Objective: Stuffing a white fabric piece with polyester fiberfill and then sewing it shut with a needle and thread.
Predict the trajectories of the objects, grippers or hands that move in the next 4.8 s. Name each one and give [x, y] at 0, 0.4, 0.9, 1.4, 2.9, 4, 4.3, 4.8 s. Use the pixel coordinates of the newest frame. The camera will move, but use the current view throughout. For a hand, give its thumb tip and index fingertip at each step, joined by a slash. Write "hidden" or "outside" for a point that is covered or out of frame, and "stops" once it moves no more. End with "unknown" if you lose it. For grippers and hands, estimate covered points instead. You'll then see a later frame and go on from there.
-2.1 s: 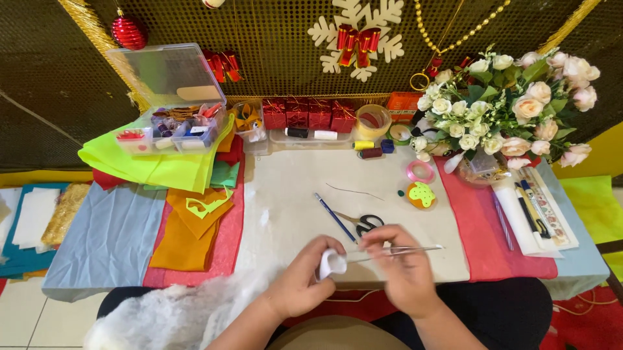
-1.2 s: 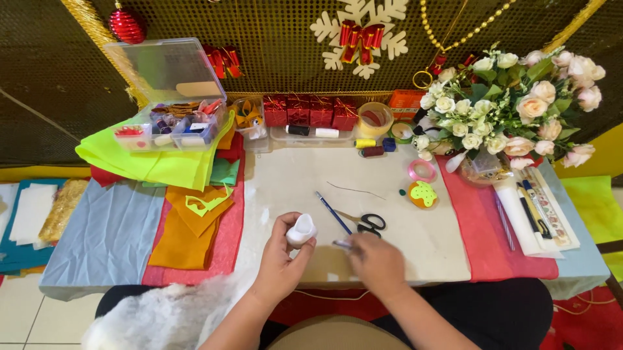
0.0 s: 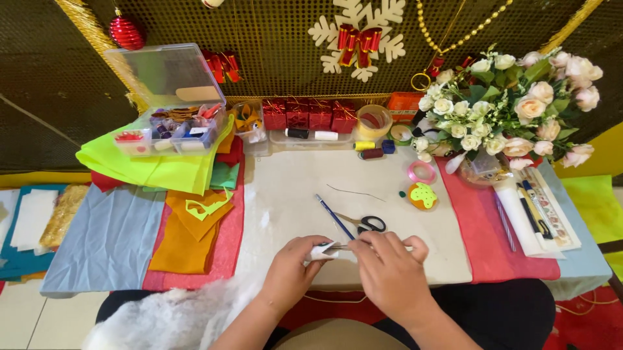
white felt piece with green eyes: [322, 252] [327, 258] [328, 264] [325, 257] [287, 200] stops
metal tweezers: [349, 247] [349, 251] [355, 251] [352, 251] [311, 293] [457, 221] [419, 222] [380, 266]
large mass of white fiberfill: [173, 317] [173, 317] [173, 317] [173, 317] [160, 324] [135, 331] [136, 328] [170, 326]
small tuft of white fiberfill: hidden hidden hidden hidden hidden [430, 245] [387, 245] [337, 277]
left hand: [325, 262]/[328, 244] [333, 269]/[335, 252] [332, 271]/[333, 244] [332, 264]/[334, 247] [293, 305]/[294, 299] outside/[240, 347] [268, 318]/[256, 264] [337, 292]/[344, 268]
right hand: [358, 252]/[350, 240] [362, 258]/[352, 246] [361, 259]/[354, 250] [353, 257]/[347, 249] [298, 318]/[295, 297] [420, 239]/[428, 230] [398, 260]/[392, 232] [353, 284]/[354, 292]

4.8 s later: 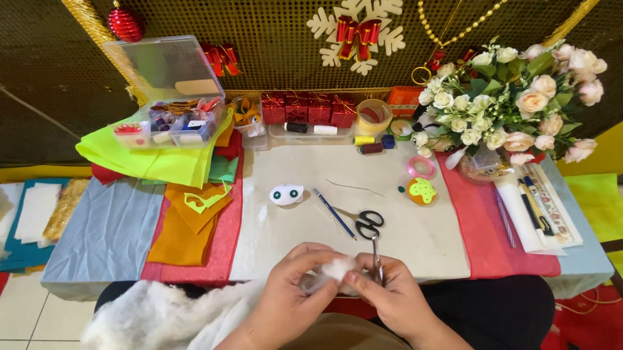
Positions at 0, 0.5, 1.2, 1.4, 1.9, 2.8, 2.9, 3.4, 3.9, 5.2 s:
metal tweezers: [377, 261] [381, 271] [407, 280] [404, 293] [396, 288] [396, 296] [398, 303] [402, 296] [392, 279] [393, 278]
small tuft of white fiberfill: [334, 270] [334, 282] [336, 286] [332, 288] [342, 268] [328, 269] [331, 272] [335, 272] [331, 273] [328, 270]
left hand: [333, 285]/[340, 261] [345, 302]/[346, 272] [338, 310]/[338, 274] [327, 302]/[325, 271] [335, 293]/[330, 264] [323, 267]/[333, 258] [324, 270]/[335, 259] [334, 284]/[343, 265] [327, 275]/[334, 259] [323, 267]/[332, 263]
right hand: [350, 278]/[351, 286] [348, 282]/[360, 289] [356, 290]/[366, 286] [356, 298]/[360, 288] [351, 287]/[354, 280] [359, 295]/[362, 281] [358, 302]/[363, 284] [367, 290]/[370, 280] [365, 278]/[365, 273] [365, 280]/[368, 267]

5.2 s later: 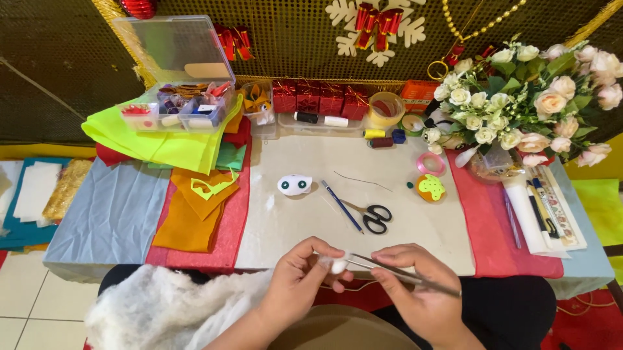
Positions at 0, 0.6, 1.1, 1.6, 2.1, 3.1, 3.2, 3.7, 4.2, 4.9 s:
white felt piece with green eyes: [294, 185] [294, 185] [294, 185] [294, 185] [308, 204] [329, 231] [330, 234] [337, 247] [339, 252] [345, 263]
metal tweezers: [403, 275] [402, 265] [399, 261] [426, 244] [415, 235] [432, 238] [430, 248] [412, 291] [394, 281] [403, 279]
small tuft of white fiberfill: [336, 263] [339, 270] [342, 274] [366, 248] [371, 242] [360, 241] [350, 237] [347, 238] [343, 241] hidden
left hand: [330, 260]/[339, 257] [328, 266]/[339, 268] [326, 273]/[345, 272] [307, 209]/[303, 175] [303, 217]/[312, 207] [328, 246]/[331, 210] [332, 250]/[335, 215] [337, 260]/[339, 223] [343, 264]/[344, 238] [346, 279]/[357, 258]
right hand: [373, 275]/[377, 263] [376, 270]/[376, 263] [377, 266]/[374, 254] [406, 245]/[407, 233] [406, 234]/[408, 223] [412, 238]/[415, 231] [399, 246]/[401, 241] [366, 269]/[356, 263] [351, 265]/[340, 262] [361, 270]/[356, 263]

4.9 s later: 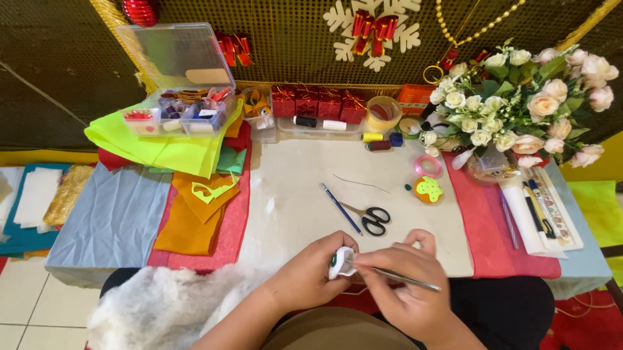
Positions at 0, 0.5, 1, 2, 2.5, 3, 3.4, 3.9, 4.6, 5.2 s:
white felt piece with green eyes: [341, 262] [343, 251] [350, 247] [303, 205] [289, 199] stops
metal tweezers: [397, 277] [425, 246] [408, 264] [415, 233] [391, 209] [371, 201] stops
large mass of white fiberfill: [169, 306] [169, 306] [169, 306] [169, 306] [161, 299] [170, 284] [172, 293] [180, 295] [180, 288] [176, 301]
left hand: [343, 280]/[354, 258] [343, 279]/[353, 225] [353, 263]/[357, 238] [305, 209]/[287, 190] [268, 290]/[257, 279] [295, 282]/[296, 251] [292, 297]/[287, 296] [293, 320]/[285, 327] [289, 339]/[278, 304] [259, 343]/[267, 334]
right hand: [357, 270]/[352, 263] [412, 247]/[397, 229] [365, 261]/[371, 253] [387, 237]/[388, 215] [394, 229]/[393, 219] [310, 291]/[305, 252] [315, 288]/[306, 277] [319, 307]/[338, 317] [292, 335]/[299, 325] [360, 278]/[356, 284]

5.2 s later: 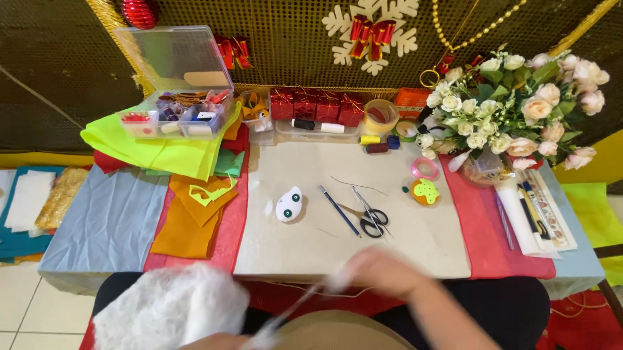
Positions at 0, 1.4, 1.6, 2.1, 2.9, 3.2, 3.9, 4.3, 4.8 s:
white felt piece with green eyes: [289, 205] [289, 205] [289, 205] [331, 230] [328, 262] [319, 258] [326, 257] [327, 257] [341, 263]
large mass of white fiberfill: [173, 306] [186, 288] stops
small tuft of white fiberfill: [339, 280] [353, 256] [372, 246] [357, 266] [398, 276] [400, 276] [386, 230] [361, 270] [353, 259]
sewing needle with white thread: [326, 231] [326, 231] [326, 231] [344, 239] [378, 254] [378, 240] hidden hidden hidden
left hand: [256, 349]/[264, 339] [337, 261]/[337, 232] [308, 220]/[276, 191] [325, 248]/[327, 209] [324, 295]/[338, 246] [317, 287]/[337, 247] [338, 272]/[336, 250] [327, 271]/[329, 237] [330, 275]/[339, 241]
right hand: [359, 282]/[354, 288] [355, 256]/[354, 238] [374, 248]/[376, 233] [336, 260]/[340, 231] [390, 240]/[380, 243] [394, 240]/[383, 241] [401, 239]/[392, 203] [368, 276]/[358, 259] [354, 268]/[363, 264]

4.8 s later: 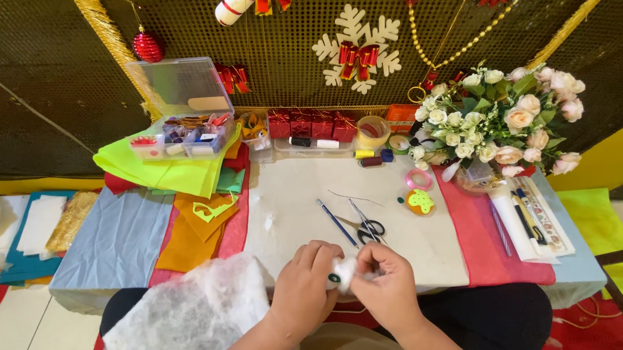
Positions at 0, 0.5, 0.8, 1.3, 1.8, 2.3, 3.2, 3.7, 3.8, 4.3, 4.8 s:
white felt piece with green eyes: [340, 275] [334, 270] [340, 264] [328, 261] [324, 263] [328, 272] [317, 260] [318, 263] [318, 263] [317, 262] [321, 270]
metal tweezers: [366, 222] [366, 222] [366, 222] [366, 222] [366, 222] [366, 222] [365, 220] [365, 221] [372, 214] [401, 248] [376, 267]
left hand: [331, 288]/[338, 254] [334, 284]/[332, 254] [342, 287]/[341, 252] [338, 272]/[336, 250] [334, 268]/[334, 249] [342, 279]/[343, 256] [330, 263]/[330, 245] [331, 269]/[331, 250] [331, 269]/[331, 250] [327, 268]/[326, 249] [334, 275]/[334, 257]
right hand: [354, 280]/[362, 276] [341, 296]/[327, 278] [362, 275]/[350, 264] [359, 283]/[343, 264] [363, 280]/[361, 258] [351, 303]/[336, 265] [375, 245]/[373, 232] [380, 236]/[381, 227] [384, 234]/[387, 225] [422, 247]/[420, 242] [381, 270]/[383, 267]

